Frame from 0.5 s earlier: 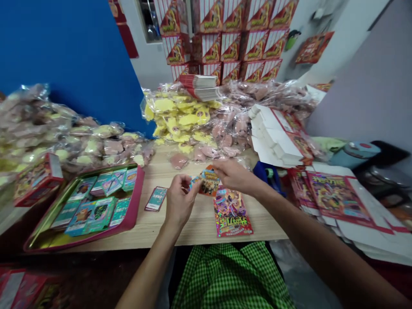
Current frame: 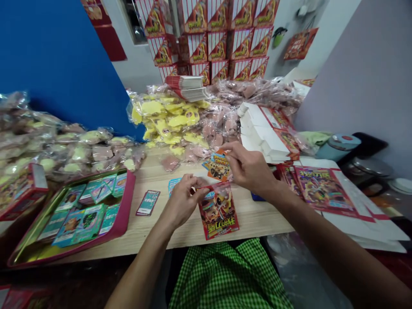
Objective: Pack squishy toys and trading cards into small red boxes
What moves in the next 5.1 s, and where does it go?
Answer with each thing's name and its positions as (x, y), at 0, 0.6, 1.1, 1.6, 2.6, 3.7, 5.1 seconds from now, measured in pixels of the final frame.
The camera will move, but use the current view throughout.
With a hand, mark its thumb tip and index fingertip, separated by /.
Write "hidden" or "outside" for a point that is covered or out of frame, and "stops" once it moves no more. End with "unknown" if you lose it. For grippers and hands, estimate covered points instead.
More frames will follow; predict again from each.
small red printed box: (218, 210) (206, 201) (207, 200) (207, 203) (206, 197) (208, 202) (221, 194)
teal trading card: (211, 167) (211, 175) (215, 174) (205, 180) hidden hidden hidden
blue and orange trading card: (220, 165) (214, 173) (221, 172) (208, 177) hidden hidden hidden
left hand: (206, 189)/(204, 194) (194, 197)/(194, 190) (192, 197)/(194, 200) (193, 198)/(197, 200) (189, 195)/(193, 189) (197, 211)/(204, 201) (214, 205)/(220, 200)
right hand: (231, 157)/(221, 154) (223, 171)/(212, 174) (229, 176)/(218, 181) (220, 175)/(209, 177) (223, 188)/(215, 190) (230, 201)/(224, 206) (251, 206)/(247, 209)

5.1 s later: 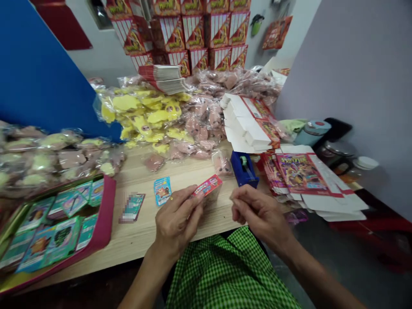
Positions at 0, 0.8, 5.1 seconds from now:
small red printed box: (206, 190) (203, 193) (178, 219)
left hand: (199, 202)/(204, 196) (205, 196)/(207, 192) (126, 212)/(130, 201)
right hand: (236, 199)/(232, 202) (206, 198)/(212, 167) (216, 169)/(214, 165)

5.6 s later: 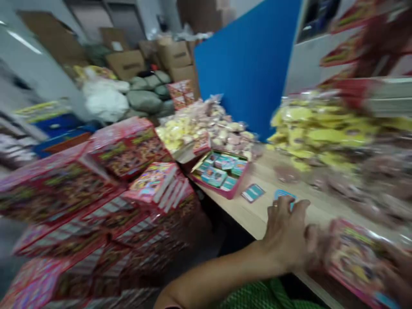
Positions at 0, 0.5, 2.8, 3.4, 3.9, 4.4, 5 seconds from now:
small red printed box: (202, 144) (202, 144) hidden (385, 265) stops
red and white display carton: hidden hidden outside outside hidden (310, 141) (302, 182)
left hand: (309, 225)/(306, 203) (145, 190)/(129, 180) unknown

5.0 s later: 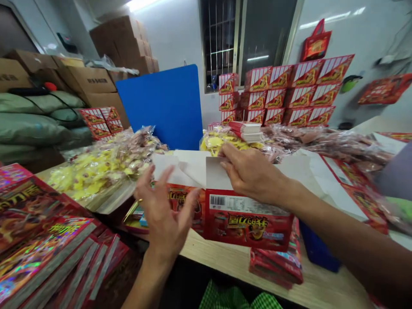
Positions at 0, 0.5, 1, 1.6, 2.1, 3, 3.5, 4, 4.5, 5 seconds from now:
red and white display carton: (222, 202) (203, 194) (181, 275) (195, 264) (196, 267) (199, 276) (195, 283) (188, 300) (191, 303) outside
left hand: (195, 185)/(170, 165) (176, 206)/(176, 200) unknown
right hand: (226, 165)/(220, 163) (228, 175)/(227, 175) (224, 235)/(216, 218) (234, 273)/(224, 241) (226, 281)/(220, 260) (229, 290)/(216, 253) (231, 266)/(211, 235) outside/(208, 304) (218, 284)/(217, 290) (229, 295)/(226, 291)

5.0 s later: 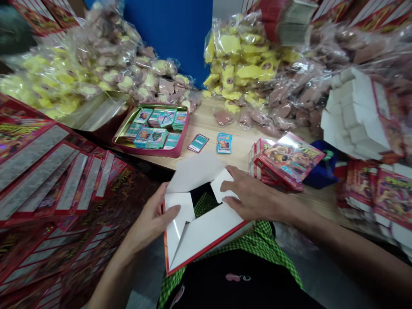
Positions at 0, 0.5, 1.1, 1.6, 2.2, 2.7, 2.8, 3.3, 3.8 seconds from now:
red and white display carton: (205, 210) (211, 212) (212, 225) (210, 232) (212, 237) (243, 75) (236, 81) (221, 117) (229, 113)
left hand: (185, 203)/(181, 187) (183, 198)/(178, 189) (173, 201)/(175, 180) (174, 211)/(186, 191) (181, 206)/(189, 192) unknown
right hand: (228, 199)/(224, 197) (230, 192)/(222, 160) (230, 186)/(210, 173) (235, 213)/(204, 190) (227, 201)/(212, 190) (322, 170)/(286, 165) (353, 135)/(344, 92) (332, 156)/(320, 148) (315, 156)/(287, 154)

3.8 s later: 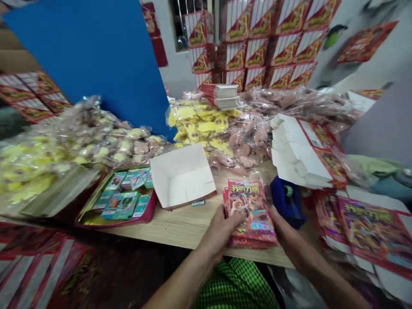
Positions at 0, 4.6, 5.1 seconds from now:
small red printed box: (250, 210) (155, 196) (182, 207)
red and white display carton: (183, 176) (175, 189) (187, 191)
left hand: (244, 212)/(239, 206) (172, 214)/(180, 190) (191, 215)/(183, 208)
right hand: (265, 204)/(248, 199) (184, 232)/(188, 169) (204, 222)/(210, 160)

